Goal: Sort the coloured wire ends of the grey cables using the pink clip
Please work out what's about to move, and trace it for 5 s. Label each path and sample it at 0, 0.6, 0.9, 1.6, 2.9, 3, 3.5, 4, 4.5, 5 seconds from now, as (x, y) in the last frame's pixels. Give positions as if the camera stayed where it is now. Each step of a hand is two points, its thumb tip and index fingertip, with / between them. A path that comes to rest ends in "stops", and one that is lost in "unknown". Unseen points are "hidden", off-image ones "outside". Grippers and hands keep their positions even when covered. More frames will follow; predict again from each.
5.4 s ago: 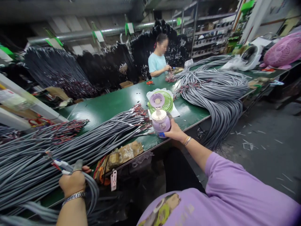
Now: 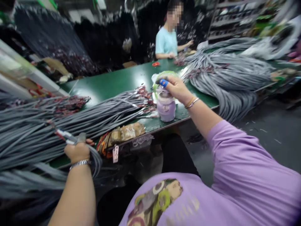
purple water bottle: (166, 106) (163, 109) (164, 110) (162, 156) hidden hidden hidden hidden hidden hidden
bunch of grey cables with coloured wire ends: (93, 154) (93, 152) (94, 152) (97, 153) (96, 154) (96, 155) (54, 223) (77, 210) (62, 219) (78, 211)
left hand: (88, 135)/(89, 140) (85, 132)/(88, 139) (86, 132)/(89, 139) (86, 131)/(88, 138) (85, 133)/(90, 142) (84, 133)/(90, 142) (99, 205)/(116, 192) (126, 197)/(129, 204) (114, 212)/(126, 206) (133, 194)/(127, 173)
right hand: (159, 82)/(158, 84) (156, 98)/(158, 90) (159, 102)/(160, 88) (162, 153)/(155, 139) unknown

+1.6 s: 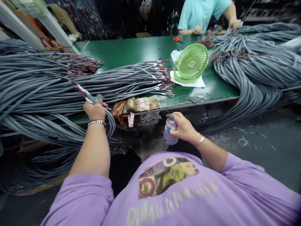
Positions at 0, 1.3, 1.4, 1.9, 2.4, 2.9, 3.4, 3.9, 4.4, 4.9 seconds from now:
bunch of grey cables with coloured wire ends: (109, 117) (109, 118) (109, 119) (78, 160) (96, 156) (84, 160) (98, 156) (97, 150) (91, 155) (90, 154)
left hand: (101, 94)/(102, 102) (100, 95)/(104, 106) (99, 94)/(104, 105) (115, 156)/(128, 152) (137, 156)/(137, 163) (128, 163)/(135, 163) (143, 155)/(140, 138) (138, 147)/(133, 139) (136, 151)/(126, 140) (112, 172)/(115, 160)

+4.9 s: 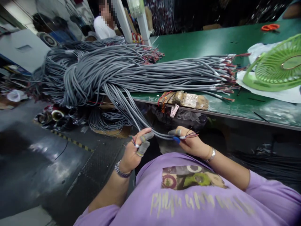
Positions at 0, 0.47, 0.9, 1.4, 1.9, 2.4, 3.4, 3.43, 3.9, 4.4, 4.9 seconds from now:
bunch of grey cables with coloured wire ends: (139, 122) (144, 118) (144, 116) (140, 118) (142, 120) (143, 117) (141, 112) stops
left hand: (148, 143)/(152, 136) (173, 131)/(174, 129) (169, 132)/(165, 127) (137, 135)/(145, 130) (172, 135)/(173, 138) (172, 132)/(172, 137) (171, 129)/(170, 135) (172, 130)/(170, 136) (169, 129)/(169, 135) (167, 128)/(167, 132) (170, 130)/(170, 136)
right hand: (176, 138)/(169, 136) (177, 133)/(178, 131) (172, 130)/(174, 129) (195, 121)/(197, 122) (172, 134)/(174, 133) (168, 127)/(172, 128) (169, 126)/(169, 126) (169, 126)/(170, 127) (169, 126)/(173, 128) (170, 128)/(174, 129) (172, 128)/(175, 128)

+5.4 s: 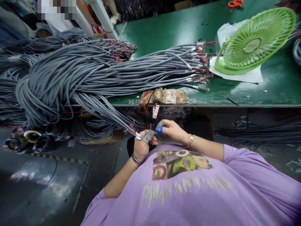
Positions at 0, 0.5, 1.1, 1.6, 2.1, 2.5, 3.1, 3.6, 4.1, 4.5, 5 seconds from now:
left hand: (153, 132)/(154, 135) (155, 133)/(157, 137) (156, 129)/(157, 134) (156, 125)/(155, 129) (156, 125)/(156, 129) (155, 126)/(155, 131) (155, 123)/(155, 128) (155, 123)/(155, 128) (156, 126)/(156, 131) (154, 123)/(155, 129) (155, 122)/(156, 128)
right hand: (155, 130)/(158, 129) (155, 127)/(157, 123) (159, 104)/(155, 113) (156, 101)/(153, 110) (159, 101)/(151, 111) (155, 107)/(155, 112) (154, 104)/(155, 111) (156, 105)/(153, 109) (159, 104)/(152, 111) (156, 106)/(152, 111) (156, 103)/(152, 111)

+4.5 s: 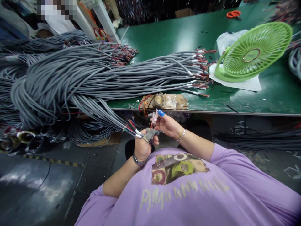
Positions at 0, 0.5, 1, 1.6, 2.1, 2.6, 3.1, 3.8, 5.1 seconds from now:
bunch of grey cables with coloured wire ends: (120, 123) (121, 123) (118, 124) (119, 122) (120, 123) (117, 123) (121, 124) (124, 128) (118, 125)
left hand: (154, 129)/(155, 135) (155, 128)/(156, 133) (150, 130)/(151, 133) (153, 128)/(153, 132) (154, 128)/(154, 133) (150, 131)/(151, 134) (152, 132)/(152, 135) (159, 136)/(158, 141) (151, 133)/(153, 138)
right hand: (156, 111)/(152, 116) (156, 108)/(152, 116) (155, 112)/(153, 116) (158, 106)/(152, 115) (156, 106)/(153, 114) (160, 107)/(152, 116) (155, 129)/(156, 130) (155, 134)/(155, 132) (153, 134)/(153, 132)

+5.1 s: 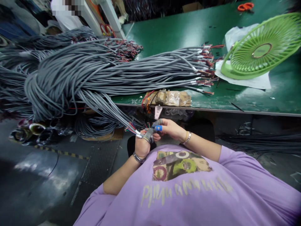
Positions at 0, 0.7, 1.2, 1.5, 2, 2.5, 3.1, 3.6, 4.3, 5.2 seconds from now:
left hand: (153, 129)/(155, 133) (154, 129)/(156, 134) (153, 129)/(155, 134) (151, 128)/(153, 133) (150, 128)/(152, 132) (155, 125)/(157, 131) (160, 124)/(160, 129) (159, 126)/(160, 132) (157, 123)/(158, 129) (158, 124)/(159, 129)
right hand: (155, 129)/(155, 127) (153, 127)/(157, 127) (152, 127)/(156, 127) (152, 128)/(155, 128) (154, 128)/(157, 128) (158, 110)/(156, 117) (159, 101)/(153, 111) (160, 104)/(154, 112) (161, 104)/(156, 114) (161, 102)/(153, 111)

